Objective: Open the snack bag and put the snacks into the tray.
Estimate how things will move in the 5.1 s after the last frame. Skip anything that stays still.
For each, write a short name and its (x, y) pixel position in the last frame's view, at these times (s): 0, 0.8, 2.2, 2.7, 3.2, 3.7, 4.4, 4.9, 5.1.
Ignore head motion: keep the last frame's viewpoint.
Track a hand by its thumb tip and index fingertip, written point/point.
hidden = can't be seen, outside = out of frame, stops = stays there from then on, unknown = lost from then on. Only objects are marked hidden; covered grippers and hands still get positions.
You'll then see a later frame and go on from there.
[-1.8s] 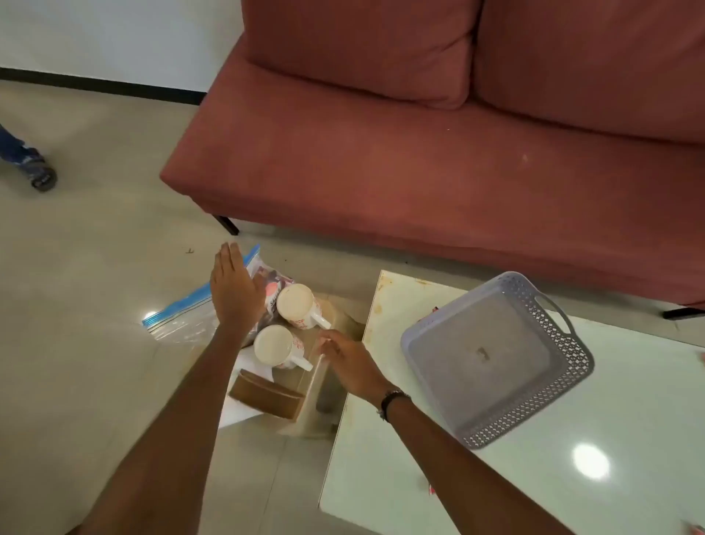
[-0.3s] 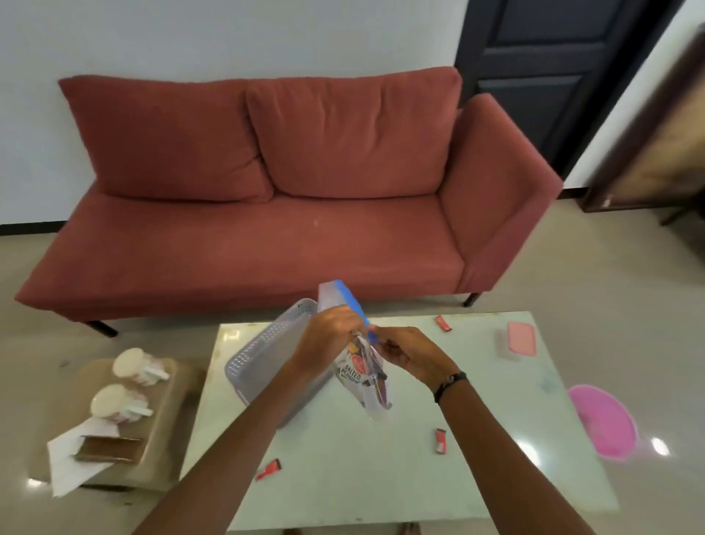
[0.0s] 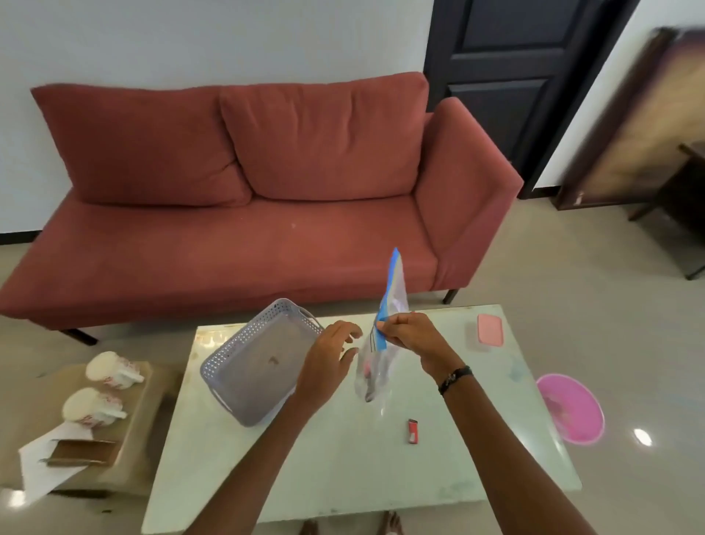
clear zip bag with blue seal: (382, 336) (364, 398) (350, 394) (355, 394) (362, 377) (362, 388) (368, 405) (365, 417) (363, 417)
left hand: (353, 347)/(358, 339) (368, 341)/(365, 355) (354, 377)/(356, 394) (358, 381)/(365, 395) (368, 380)/(361, 400) (353, 355)/(346, 364) (354, 348)/(349, 349) (360, 355)/(353, 360) (357, 350)/(350, 353)
right hand: (379, 323)/(377, 329) (352, 358)/(367, 354) (368, 380)/(367, 392) (365, 384)/(357, 396) (368, 372)/(375, 382) (388, 381)/(391, 386) (383, 370)/(382, 371) (385, 342)/(383, 347) (377, 349)/(375, 354)

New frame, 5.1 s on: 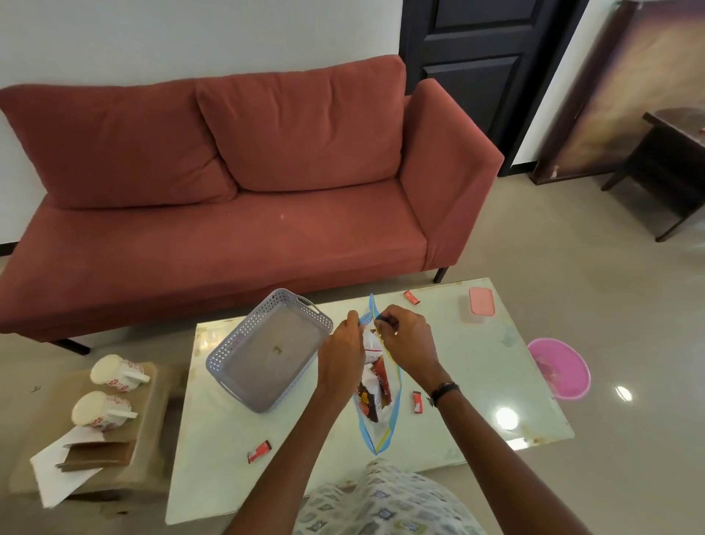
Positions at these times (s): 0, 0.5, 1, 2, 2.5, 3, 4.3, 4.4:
clear zip bag with blue seal: (376, 381) (386, 378) (376, 379) (387, 372) (370, 369) (334, 367) (248, 335) (241, 334)
red and yellow aloo bhujia packet: hidden hidden hidden hidden hidden hidden (245, 305) (239, 281)
left hand: (364, 322)/(357, 326) (354, 313)/(350, 323) (345, 312)/(342, 324) (338, 318)/(336, 329) (324, 317)/(322, 331) (282, 322)/(282, 334) (203, 318)/(207, 325) (190, 321)/(193, 328)
right hand: (382, 320)/(380, 325) (416, 312)/(413, 321) (391, 340)/(384, 341) (361, 360)/(361, 358) (335, 356)/(338, 351) (300, 369)/(296, 368) (251, 279)/(245, 281) (243, 252)/(240, 255)

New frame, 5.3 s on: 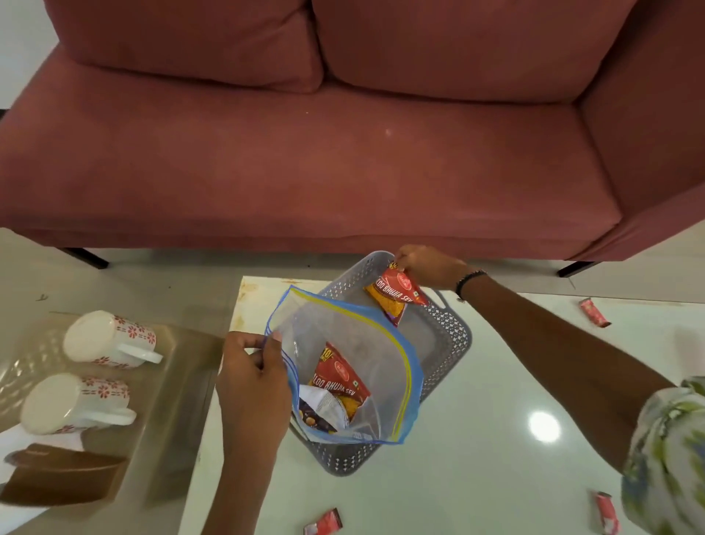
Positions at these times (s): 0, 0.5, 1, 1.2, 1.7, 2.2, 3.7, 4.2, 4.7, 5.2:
clear zip bag with blue seal: (344, 370) (321, 393) (328, 408) (316, 406) (342, 425) (372, 389) (381, 416) (349, 394) (339, 399) (342, 395)
salted peanuts packet: (319, 408) (313, 416) (300, 434) (312, 412) (381, 347) (453, 312) (435, 330) stops
red and yellow aloo bhujia packet: (339, 383) (332, 397) (318, 394) (310, 386) (332, 424) (353, 405) (338, 391) (375, 356) (402, 299) (396, 316)
left hand: (271, 327)/(269, 341) (270, 364)/(267, 359) (266, 389)/(260, 381) (259, 393)/(251, 383) (268, 387)/(267, 378) (344, 400)/(308, 355) (353, 424)/(316, 380) (334, 405)/(296, 363) (312, 436)/(282, 383) (317, 430)/(289, 379)
right hand: (414, 265)/(402, 266) (329, 370)/(321, 376) (326, 411)/(325, 407) (327, 392)/(319, 383) (423, 305)/(439, 316) (481, 274)/(488, 274) (349, 375)/(345, 365) (403, 355)/(408, 352) (433, 295)/(433, 290) (416, 304)/(413, 282)

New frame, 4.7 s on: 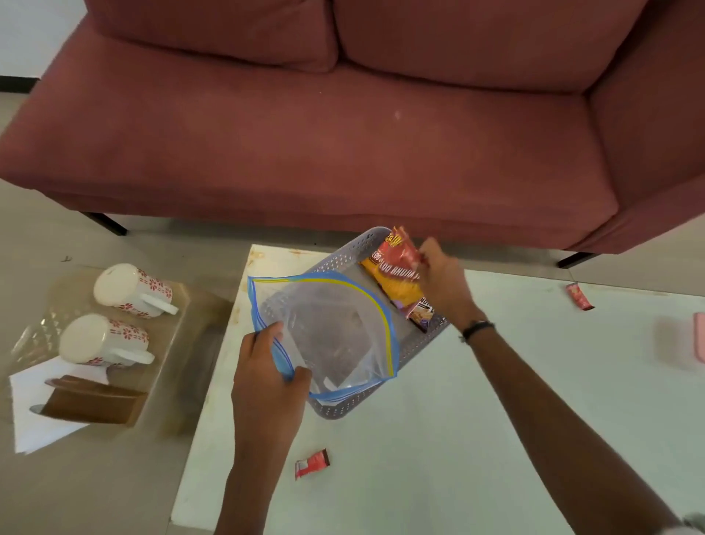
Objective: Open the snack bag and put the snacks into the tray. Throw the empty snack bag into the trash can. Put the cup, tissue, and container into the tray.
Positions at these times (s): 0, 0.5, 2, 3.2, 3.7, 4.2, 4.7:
clear zip bag with blue seal: (328, 334) (331, 332) outside outside outside outside hidden
red and yellow aloo bhujia packet: (395, 268) (390, 286) stops
left hand: (305, 366)/(283, 323) (309, 362)/(288, 321) outside outside outside outside (529, 438)/(532, 426)
right hand: (421, 264)/(422, 260) (408, 275)/(408, 255) outside outside outside outside (599, 428)/(586, 423)

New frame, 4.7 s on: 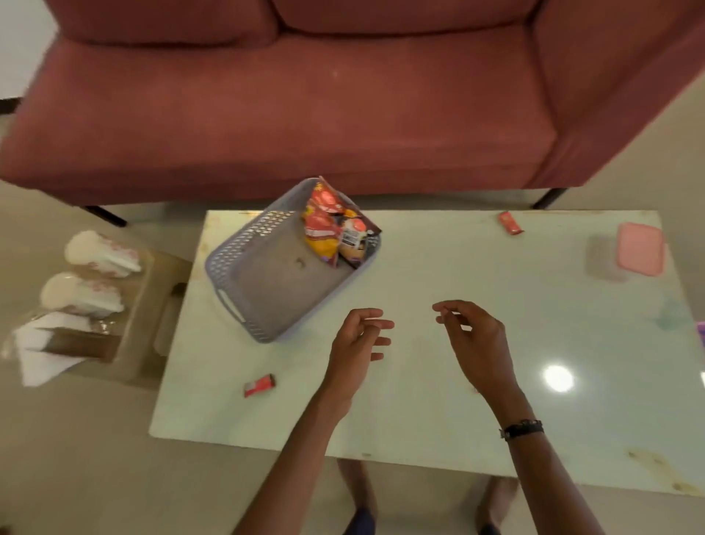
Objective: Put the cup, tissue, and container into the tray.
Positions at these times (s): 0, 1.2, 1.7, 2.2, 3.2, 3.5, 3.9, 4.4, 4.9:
white mug with red flowers: (77, 295) (77, 295) (77, 295) (68, 298) (237, 232) (266, 239) (268, 238) (274, 239) (274, 239)
white mug with red flowers: (99, 254) (99, 254) (99, 254) (94, 257) (280, 260) (306, 271) (301, 271) (307, 267) (307, 267)
left hand: (376, 324)/(385, 316) (119, 365)/(130, 356) (31, 345)/(35, 335) (82, 302)/(88, 300) (216, 259)/(224, 263) (245, 258)/(250, 265) (246, 257)/(249, 264) (237, 264)/(242, 254) (48, 341)/(38, 328)
right hand: (448, 313)/(435, 310) (163, 331)/(151, 336) (74, 312)/(71, 300) (97, 272)/(103, 272) (247, 282)/(242, 288) (273, 290)/(270, 295) (268, 286)/(267, 287) (267, 292)/(275, 283) (91, 313)/(86, 307)

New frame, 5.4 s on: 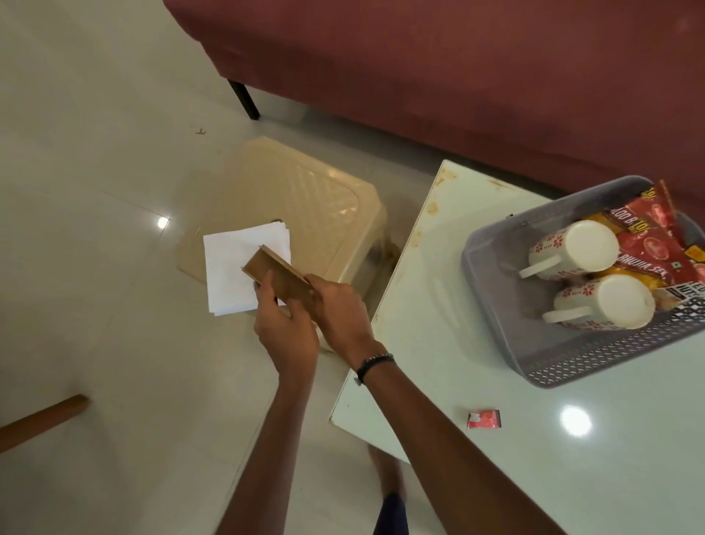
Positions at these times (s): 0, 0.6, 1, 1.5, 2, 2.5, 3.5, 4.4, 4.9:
brown wooden tissue holder: (282, 278) (511, 271) (509, 297) (520, 303) (527, 302) (527, 302) hidden hidden hidden
stack of white tissues: (240, 267) (240, 267) (240, 267) (240, 267) (240, 267) (253, 265) (522, 298) (534, 291) (531, 289)
left hand: (288, 295)/(268, 266) (548, 292)/(533, 253) (541, 318)/(521, 281) (524, 302)/(506, 276) (263, 280)/(257, 262) (239, 275)/(206, 262) (515, 303)/(493, 284) (552, 295)/(535, 285) (540, 295)/(530, 289)
right hand: (307, 289)/(299, 276) (551, 305)/(545, 289) (539, 324)/(540, 314) (573, 311)/(572, 303) (331, 270)/(329, 272) (270, 269)/(291, 247) (523, 308)/(533, 276) (551, 296)/(554, 278) (546, 293)/(552, 298)

